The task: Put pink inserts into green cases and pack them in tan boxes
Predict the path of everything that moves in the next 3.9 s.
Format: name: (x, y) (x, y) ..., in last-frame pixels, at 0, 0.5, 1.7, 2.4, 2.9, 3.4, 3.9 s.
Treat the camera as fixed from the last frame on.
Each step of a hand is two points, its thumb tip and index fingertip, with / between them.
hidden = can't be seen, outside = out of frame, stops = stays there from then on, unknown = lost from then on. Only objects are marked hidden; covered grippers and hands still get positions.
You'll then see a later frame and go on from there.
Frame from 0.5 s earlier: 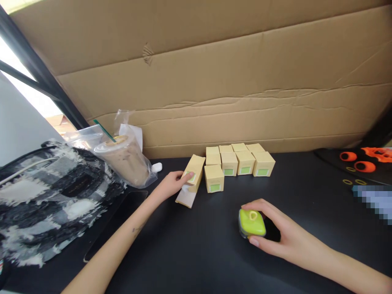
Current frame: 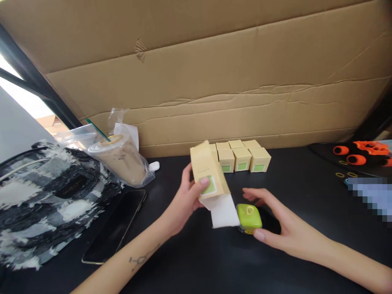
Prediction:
tan box with green label: (208, 173) (232, 198) (239, 203) (242, 207) (243, 203) (241, 201) (215, 182)
left hand: (209, 176)/(201, 163) (242, 243)/(230, 182) (239, 219)/(224, 180) (248, 238)/(231, 187) (248, 259)/(228, 186) (251, 259)/(230, 183) (225, 204)/(205, 169)
right hand: (254, 229)/(245, 194) (263, 253)/(249, 236) (270, 237)/(252, 239) (275, 241)/(265, 243) (274, 238)/(265, 241) (273, 238)/(255, 235) (259, 230)/(252, 197)

